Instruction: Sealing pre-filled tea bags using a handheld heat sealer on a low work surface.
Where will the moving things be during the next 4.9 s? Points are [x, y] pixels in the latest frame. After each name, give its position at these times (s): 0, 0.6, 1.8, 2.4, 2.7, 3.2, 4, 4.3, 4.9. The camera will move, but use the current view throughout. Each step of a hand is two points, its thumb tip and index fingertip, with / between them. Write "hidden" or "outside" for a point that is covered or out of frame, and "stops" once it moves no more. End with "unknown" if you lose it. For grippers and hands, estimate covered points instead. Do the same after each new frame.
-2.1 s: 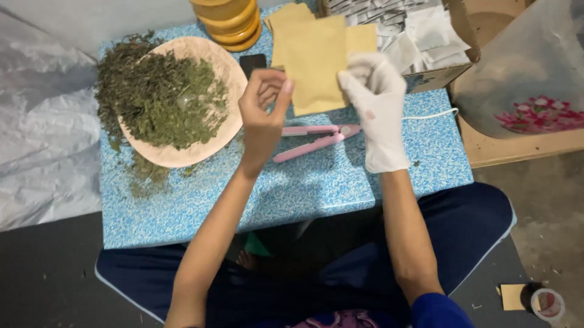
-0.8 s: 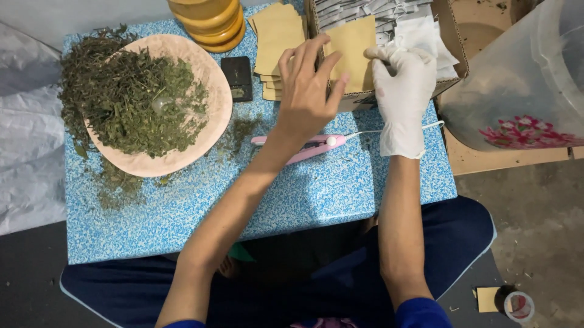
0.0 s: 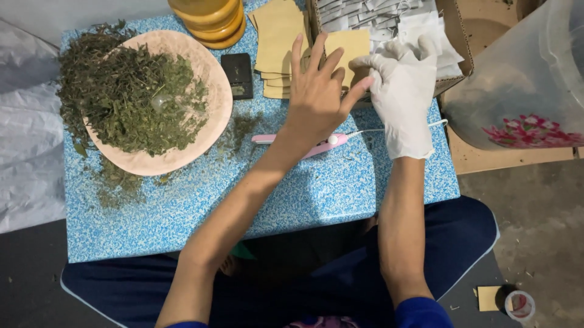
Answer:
tan paper pouch: [347, 56] [361, 67] stops
white drawstring tea bag: hidden hidden outside outside outside outside [432, 2] [336, 48] [287, 126]
left hand: [371, 82]/[341, 81] [406, 59]/[399, 43] [434, 32]/outside [450, 29]/outside [431, 35]/outside [432, 43]/[430, 21] [387, 25]/[389, 0] [328, 47]/[326, 42] [291, 120]/[282, 106]
right hand: [373, 77]/[358, 62] [443, 60]/[451, 33] [436, 48]/[449, 24] [449, 57]/[478, 24] [462, 57]/[488, 25] [484, 50]/[513, 24] [446, 52]/[450, 30] [364, 86]/[360, 65] [303, 112]/[302, 102]

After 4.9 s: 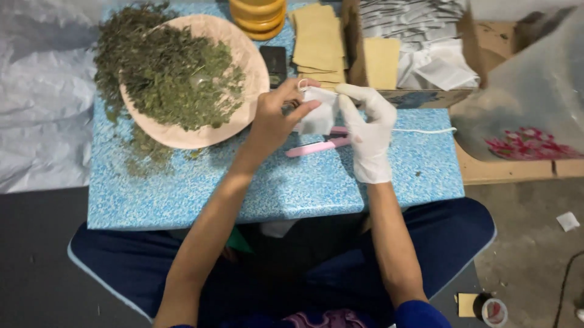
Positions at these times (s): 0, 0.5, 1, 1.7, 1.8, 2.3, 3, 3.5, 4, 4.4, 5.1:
white drawstring tea bag: [318, 109] [320, 106] [310, 95] [312, 100] [314, 99] [312, 105] [315, 111] [312, 104] [319, 111] stops
left hand: [322, 104]/[315, 90] [315, 98]/[298, 92] [315, 104]/[311, 119] [318, 112]/[312, 124] [319, 112]/[311, 125] [310, 112]/[305, 126] [313, 117]/[305, 128] [311, 113]/[305, 126] [318, 103]/[315, 92] [315, 102]/[317, 106] [321, 111]/[316, 102]
right hand: [335, 97]/[337, 87] [339, 104]/[347, 92] [316, 115]/[327, 100] [326, 105]/[336, 84] [328, 103]/[337, 91] [325, 109]/[318, 110] [324, 106]/[318, 113] [311, 121]/[311, 115] [336, 107]/[331, 110] [329, 108]/[327, 113] [333, 106]/[334, 113]

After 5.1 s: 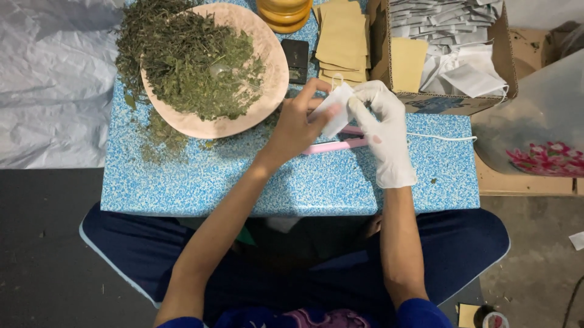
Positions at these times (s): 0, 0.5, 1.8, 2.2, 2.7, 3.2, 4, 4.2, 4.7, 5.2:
white drawstring tea bag: [334, 109] [338, 110] [343, 96] [341, 95] [322, 86] [316, 84] [311, 81] [321, 90] [328, 103] [320, 99]
pink handheld heat sealer: [341, 138] [341, 138] [341, 138] [341, 138] [341, 138] [329, 138] [345, 97] stops
left hand: [338, 106]/[334, 96] [342, 125]/[343, 115] [335, 101]/[327, 108] [335, 100]/[321, 100] [307, 87]/[306, 86] [303, 77]/[300, 86] [296, 75]/[297, 79] [308, 82]/[308, 84] [326, 91]/[323, 93] [324, 93]/[322, 93]
right hand: [350, 101]/[350, 108] [355, 98]/[373, 61] [326, 113]/[336, 111] [325, 121]/[334, 119] [345, 118]/[369, 55] [313, 165]/[314, 118] [327, 118]/[345, 85] [330, 116]/[350, 86] [334, 116]/[351, 91] [334, 113]/[350, 94]

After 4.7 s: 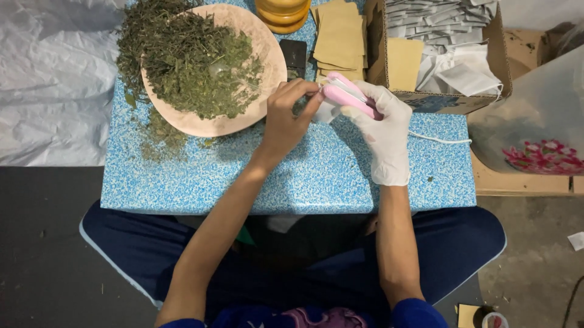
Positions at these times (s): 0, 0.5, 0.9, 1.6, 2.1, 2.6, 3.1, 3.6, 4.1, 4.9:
white drawstring tea bag: [327, 104] [319, 100] [313, 102] [307, 100] [319, 103] [324, 105] [321, 104] [320, 103] [320, 101] [318, 98]
pink handheld heat sealer: [351, 97] [348, 98] [344, 102] [338, 97] [344, 96] [345, 96] [345, 97] [347, 97] stops
left hand: [324, 92]/[322, 94] [322, 94]/[321, 94] [339, 106]/[332, 89] [331, 104]/[321, 88] [328, 101]/[317, 97] [322, 101]/[312, 104] [319, 96]/[311, 101] [320, 95]/[310, 101] stops

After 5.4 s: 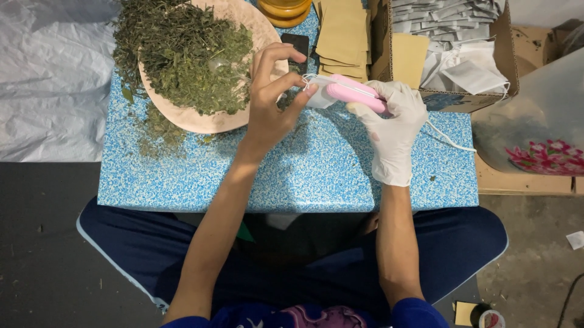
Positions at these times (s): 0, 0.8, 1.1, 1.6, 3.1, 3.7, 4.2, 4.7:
white drawstring tea bag: [320, 93] [319, 91] [318, 90] [316, 88] [330, 106] stops
left hand: [319, 88]/[308, 94] [314, 86]/[303, 95] [313, 85]/[301, 95] [309, 82]/[300, 92] [332, 100]/[325, 98] [332, 99]/[324, 99] [331, 98]/[323, 100] [330, 99]/[320, 102]

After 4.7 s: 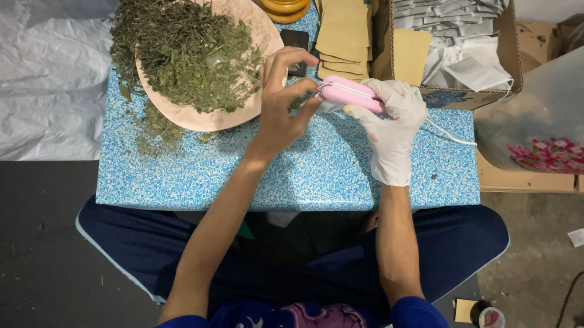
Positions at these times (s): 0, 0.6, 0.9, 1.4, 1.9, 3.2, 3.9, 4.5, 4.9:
white drawstring tea bag: [328, 103] [329, 102] [328, 101] [327, 100] [326, 99] [321, 92] [319, 87] [304, 82] [305, 84]
pink handheld heat sealer: [351, 94] [353, 93] [354, 93] [356, 93] [358, 93] [362, 92] [366, 92] [405, 91] [396, 96]
left hand: [331, 96]/[321, 99] [329, 94]/[319, 99] [329, 91]/[319, 97] [328, 90]/[318, 97] [326, 88]/[316, 96] [318, 83]/[308, 93] [313, 82]/[304, 91] [292, 73]/[282, 85] [296, 77]/[285, 87]
right hand: [337, 107]/[358, 86] [338, 107]/[359, 85] [338, 107]/[360, 84] [340, 106]/[363, 84] [341, 107]/[363, 83] [344, 105]/[367, 83] [350, 105]/[371, 84] [383, 111]/[403, 79] [372, 113]/[405, 80]

